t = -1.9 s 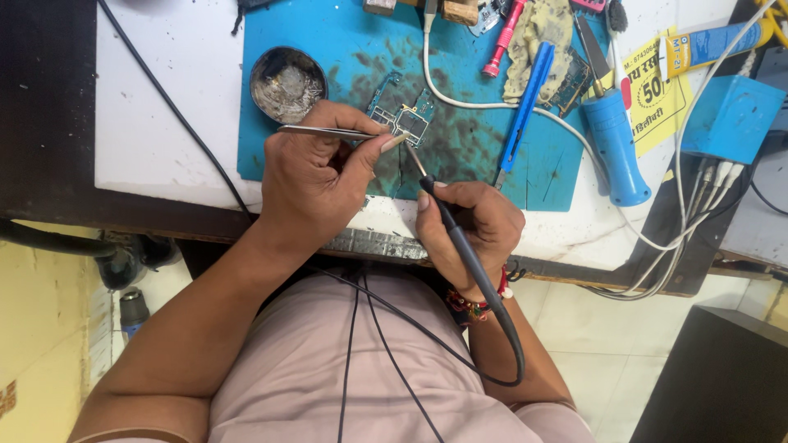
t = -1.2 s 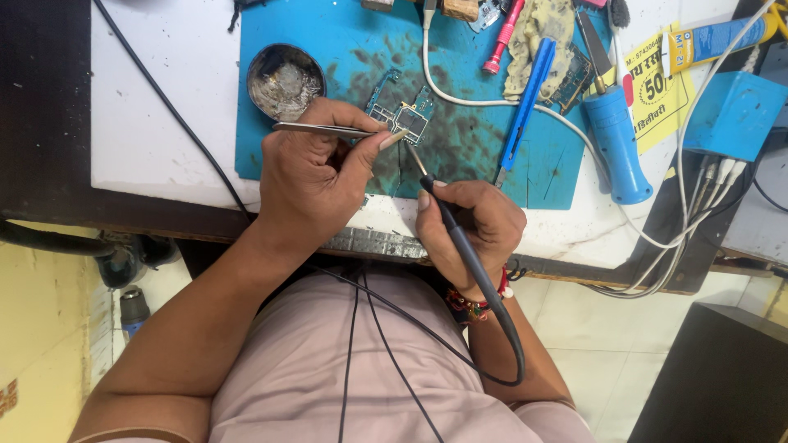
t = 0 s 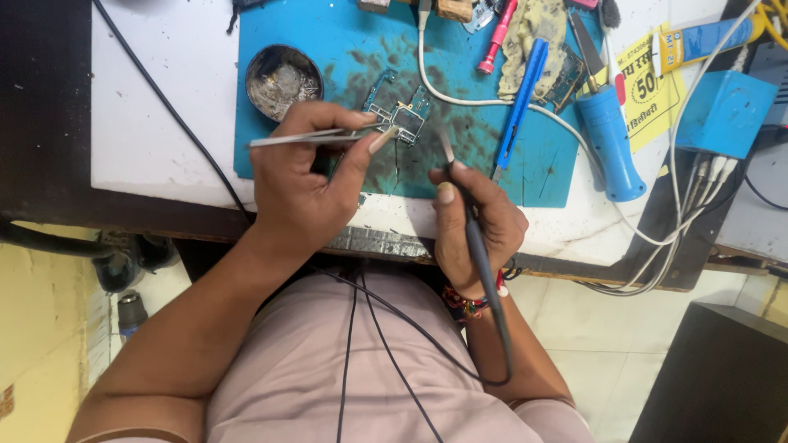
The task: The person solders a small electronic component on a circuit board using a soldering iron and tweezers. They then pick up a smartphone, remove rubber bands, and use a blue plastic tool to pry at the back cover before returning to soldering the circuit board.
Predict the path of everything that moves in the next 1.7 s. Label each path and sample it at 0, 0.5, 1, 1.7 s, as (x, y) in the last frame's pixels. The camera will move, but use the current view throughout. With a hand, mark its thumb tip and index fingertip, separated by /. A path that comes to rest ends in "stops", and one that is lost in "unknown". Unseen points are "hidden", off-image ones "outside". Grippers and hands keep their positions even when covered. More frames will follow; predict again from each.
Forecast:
dark grey soldering iron: (474, 234) (440, 207) (454, 238) (452, 224)
metal tweezers: (313, 137) (310, 191) (318, 139) (327, 133)
phone circuit board: (396, 113) (380, 124) (381, 120) (384, 115)
left hand: (376, 140)/(359, 129) (367, 208)/(348, 182) (372, 133)/(356, 132) (378, 131)/(363, 127)
right hand: (443, 185)/(453, 169) (414, 159)/(432, 124) (425, 191)/(439, 179) (422, 186)/(439, 183)

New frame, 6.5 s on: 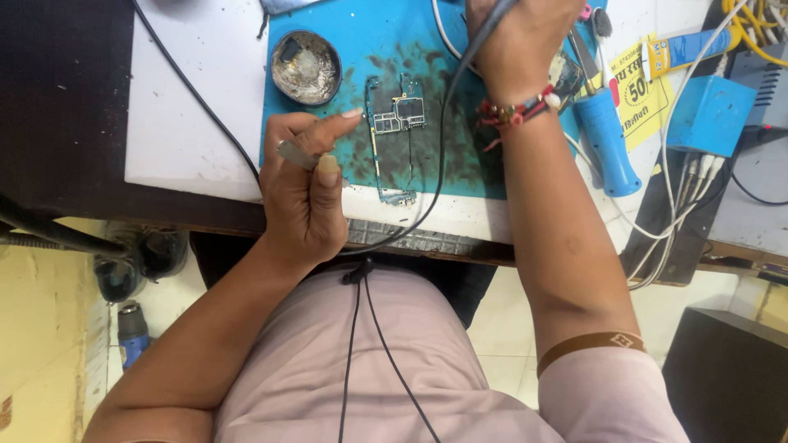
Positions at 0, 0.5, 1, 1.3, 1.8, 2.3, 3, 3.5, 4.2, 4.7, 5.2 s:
dark grey soldering iron: hidden hidden (557, 31) (489, 211) (458, 219) stops
metal tweezers: (303, 158) (328, 158) (323, 159) (313, 163) (328, 144) (333, 147) stops
left hand: (333, 164)/(350, 120) (362, 154)/(365, 125) (365, 150)/(366, 132) (358, 140)/(357, 123) (374, 140)/(375, 128) stops

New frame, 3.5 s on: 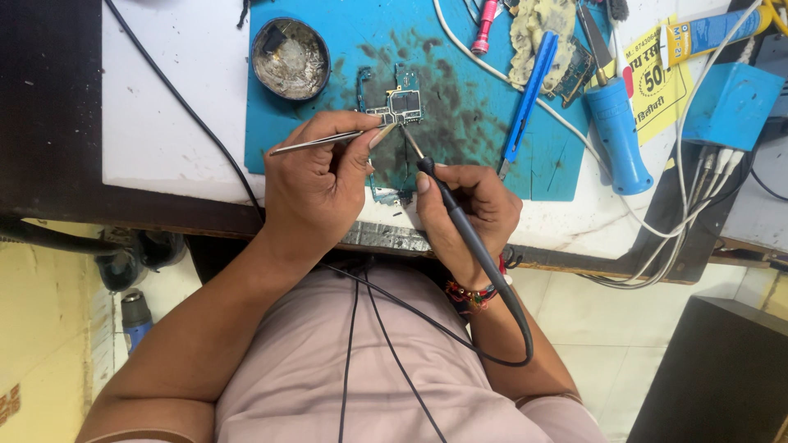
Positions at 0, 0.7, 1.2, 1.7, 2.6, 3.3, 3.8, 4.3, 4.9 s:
dark grey soldering iron: (457, 218) (458, 218) (458, 218) (459, 219) (457, 218) (438, 165) (425, 170) (455, 174) (462, 174)
metal tweezers: (327, 140) (328, 141) (329, 142) (328, 143) (326, 139) (237, 122) (411, 36) (349, 97) (286, 159)
phone circuit board: (389, 108) (391, 108) (391, 109) (392, 109) (391, 107) (391, 120) (392, 125) (425, 115) (436, 115)
left hand: (377, 132)/(373, 121) (377, 132)/(373, 121) (377, 132)/(372, 121) (378, 133)/(374, 122) (377, 131)/(372, 120) (271, 125)/(286, 121) (383, 62)/(376, 49) unknown
right hand: (425, 177)/(440, 174) (425, 176)/(440, 173) (426, 177)/(440, 173) (428, 176)/(442, 172) (427, 179)/(440, 175) (415, 135)/(411, 94) (400, 136)/(406, 99) (427, 135)/(458, 111) (428, 134)/(470, 106)

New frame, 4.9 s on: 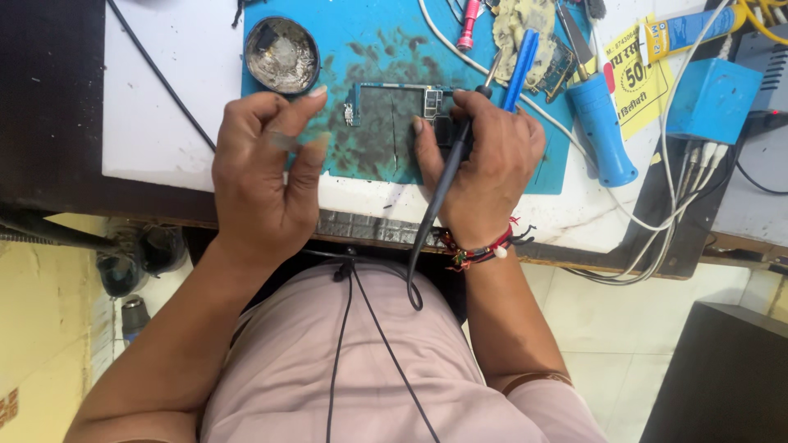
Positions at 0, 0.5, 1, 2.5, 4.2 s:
dark grey soldering iron: (453, 160) (475, 174) (472, 202) (424, 218) (424, 215)
metal tweezers: (286, 141) (413, 32) hidden (277, 130) hidden
left hand: (324, 141)/(319, 101) (387, 70)/(358, 64) unknown
right hand: (420, 123)/(459, 94) (430, 137)/(476, 109) (448, 178)/(467, 132) (385, 181)/(401, 176) (381, 178)/(394, 173)

